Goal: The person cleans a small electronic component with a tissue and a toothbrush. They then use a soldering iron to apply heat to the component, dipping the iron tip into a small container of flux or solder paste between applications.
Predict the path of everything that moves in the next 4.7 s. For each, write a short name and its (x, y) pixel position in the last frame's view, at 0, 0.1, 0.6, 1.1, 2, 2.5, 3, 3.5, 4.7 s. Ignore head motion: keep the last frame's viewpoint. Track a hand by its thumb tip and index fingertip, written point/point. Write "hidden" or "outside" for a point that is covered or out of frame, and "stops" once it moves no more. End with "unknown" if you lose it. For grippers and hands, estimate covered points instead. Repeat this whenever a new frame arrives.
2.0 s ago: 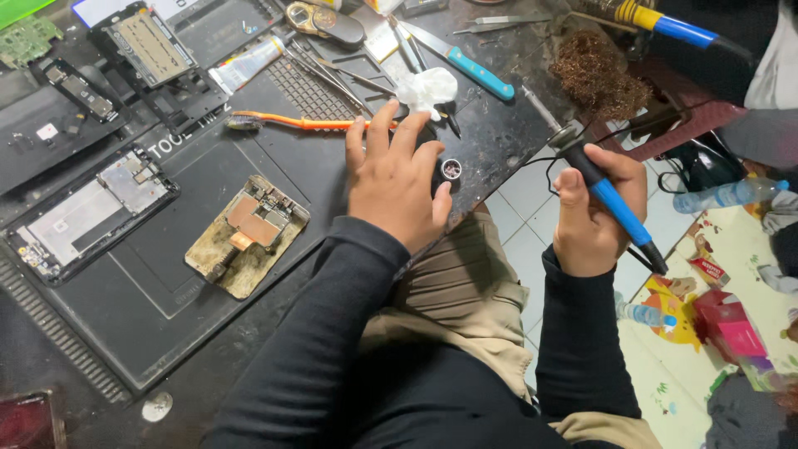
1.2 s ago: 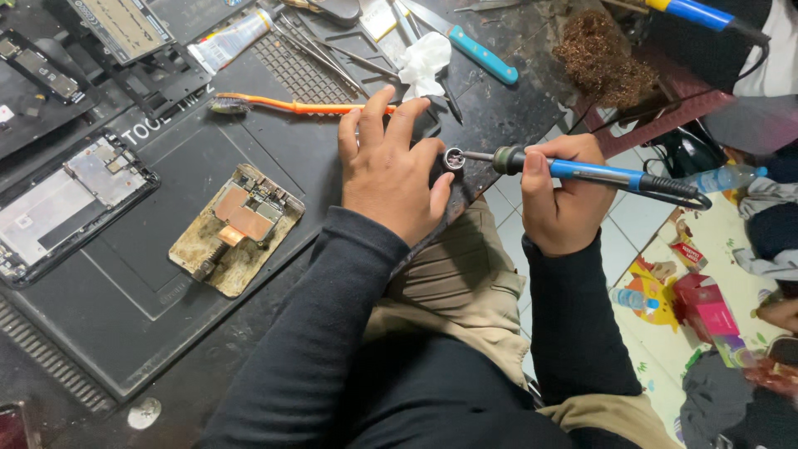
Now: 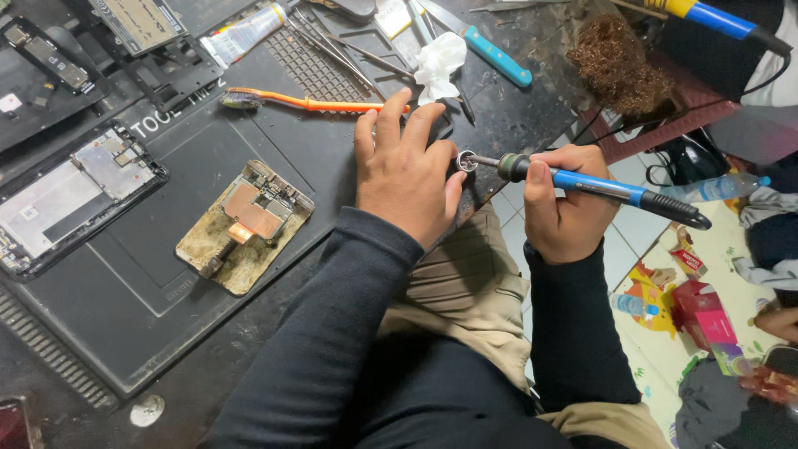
blue-handled soldering iron: (579, 181) (579, 181) (576, 183) (576, 186) (575, 186) (576, 183) (639, 171) (560, 182) (360, 212)
metal holder with clamped phone circuit board: (244, 227) (244, 227) (244, 227) (244, 227) (244, 227) (244, 227) (244, 227) (244, 227) (210, 219)
left hand: (461, 178)/(447, 163) (461, 178)/(449, 162) (459, 180)/(448, 163) (460, 180)/(450, 163) (459, 182)/(450, 162) (460, 182)/(450, 162) (462, 173)/(439, 157) (282, 257)/(246, 252) (186, 261)/(196, 259)
right hand: (540, 165)/(538, 163) (541, 164)/(540, 162) (538, 167)/(537, 163) (538, 168)/(537, 164) (538, 169)/(537, 165) (539, 167)/(539, 163) (659, 162)/(623, 167) (601, 180)/(553, 172) (341, 205)/(361, 193)

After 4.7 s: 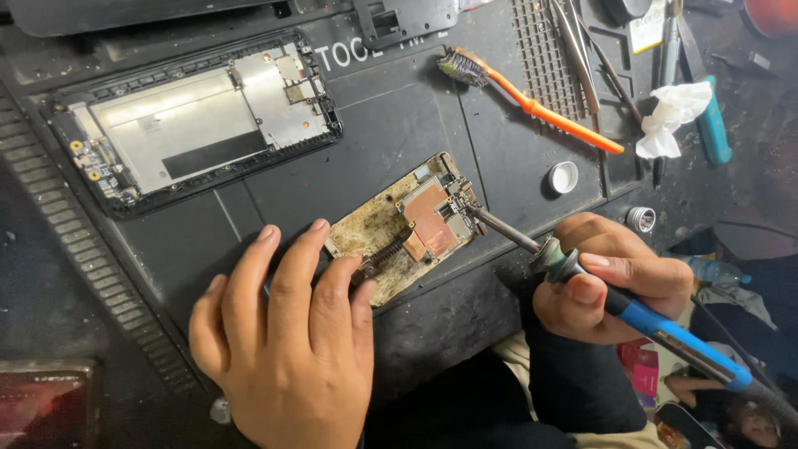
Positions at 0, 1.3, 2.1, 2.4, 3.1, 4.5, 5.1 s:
blue-handled soldering iron: (611, 299) (620, 273) (629, 277) stops
metal holder with clamped phone circuit board: (404, 229) (425, 241) (429, 241) stops
left hand: (364, 279)/(353, 264) (437, 321)/(394, 292) stops
right hand: (593, 282)/(604, 267) (606, 243)/(611, 243) (605, 249)/(613, 247) (598, 250)/(607, 249) (598, 248)/(609, 247) (604, 249)/(606, 246) (608, 253)/(613, 250)

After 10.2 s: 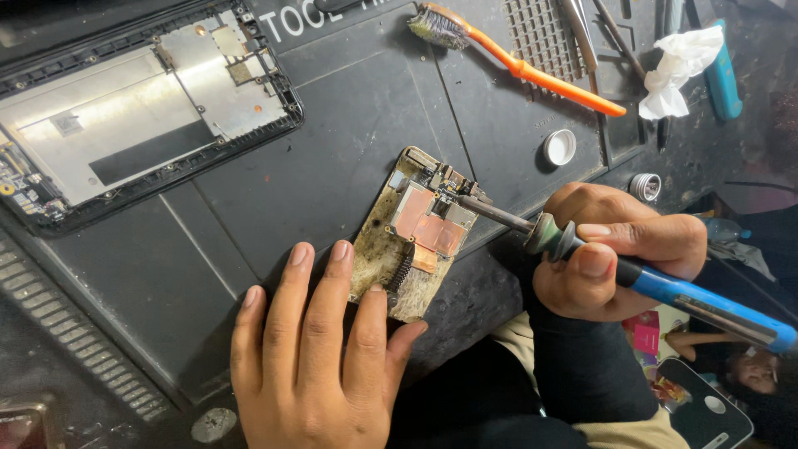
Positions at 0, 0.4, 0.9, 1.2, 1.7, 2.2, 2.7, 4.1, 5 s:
blue-handled soldering iron: (626, 273) (624, 273) (624, 271) (624, 272) (623, 271) (622, 271) (620, 273) (626, 274) (650, 281)
right hand: (598, 242)/(608, 231) (598, 242)/(608, 234) (596, 239)/(606, 232) (595, 241)/(608, 231) (597, 241)/(610, 234) (594, 244)/(607, 234) (593, 247)/(602, 233) (602, 247)/(618, 242) (637, 258)/(639, 242)

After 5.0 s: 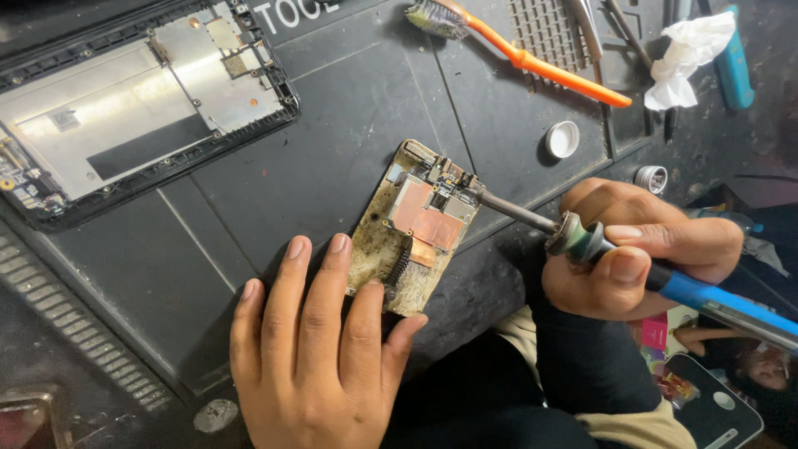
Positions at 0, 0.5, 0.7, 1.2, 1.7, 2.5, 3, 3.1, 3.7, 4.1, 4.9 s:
blue-handled soldering iron: (648, 274) (756, 371) outside outside outside outside outside outside outside stops
small open jar of solder paste: (651, 180) (651, 180) (651, 180) (651, 180) (651, 180) (599, 190) (608, 190) stops
metal holder with clamped phone circuit board: (411, 228) (393, 215) (386, 207) (404, 217) (399, 213) stops
left hand: (422, 321)/(375, 288) (426, 322)/(367, 274) (397, 305)/(364, 268) (413, 319)/(398, 291) (690, 242)/(750, 203) (647, 219)/(669, 201) (675, 208)/(677, 197) (675, 207)/(677, 198) (682, 208)/(687, 196) (688, 210)/(689, 197) (686, 210)/(683, 194)
right hand: (635, 251)/(638, 235) (733, 347)/(721, 317) outside outside outside outside/(786, 240) (797, 194)/(772, 201) (794, 198)/(763, 202) (776, 193)/(752, 203) (773, 195)/(749, 204) (784, 194)/(752, 202)

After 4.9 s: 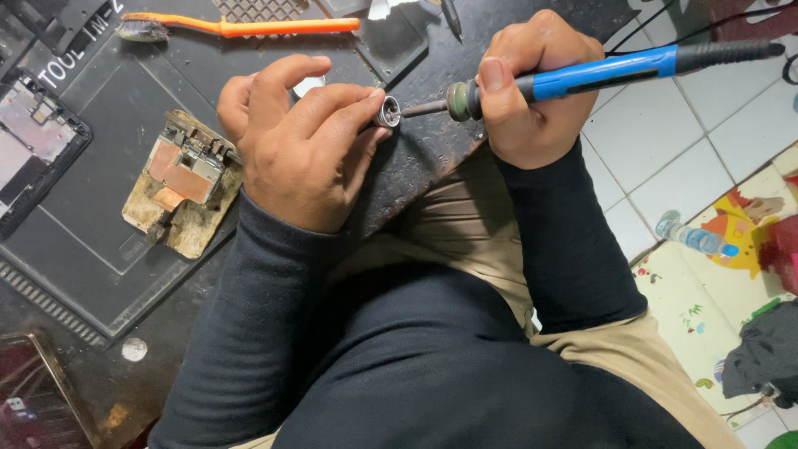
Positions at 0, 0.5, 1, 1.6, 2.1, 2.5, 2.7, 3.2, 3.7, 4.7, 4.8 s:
blue-handled soldering iron: (561, 82) (561, 83) (561, 85) (638, 67) (541, 188) (440, 213) (427, 220) (416, 222) (422, 237) (395, 214) (398, 214)
small open jar of solder paste: (387, 111) (387, 112) (388, 113) (434, 127) (473, 80) stops
left hand: (382, 114)/(378, 99) (378, 114)/(380, 101) (379, 115)/(383, 100) (433, 139)/(431, 116) (345, 210)/(328, 208) (184, 332)/(153, 302) (185, 317)/(147, 283) (171, 318)/(145, 285) (167, 316)/(142, 286) (169, 311)/(145, 282) (170, 310)/(144, 282)
right hand: (487, 61)/(501, 78) (486, 60)/(502, 79) (489, 61)/(504, 82) (657, 34)/(621, 56) (547, 188)/(529, 162) (436, 216)/(446, 201) (420, 224)/(436, 209) (406, 220)/(426, 211) (408, 236)/(429, 211) (362, 202)/(384, 183) (363, 200)/(388, 182)

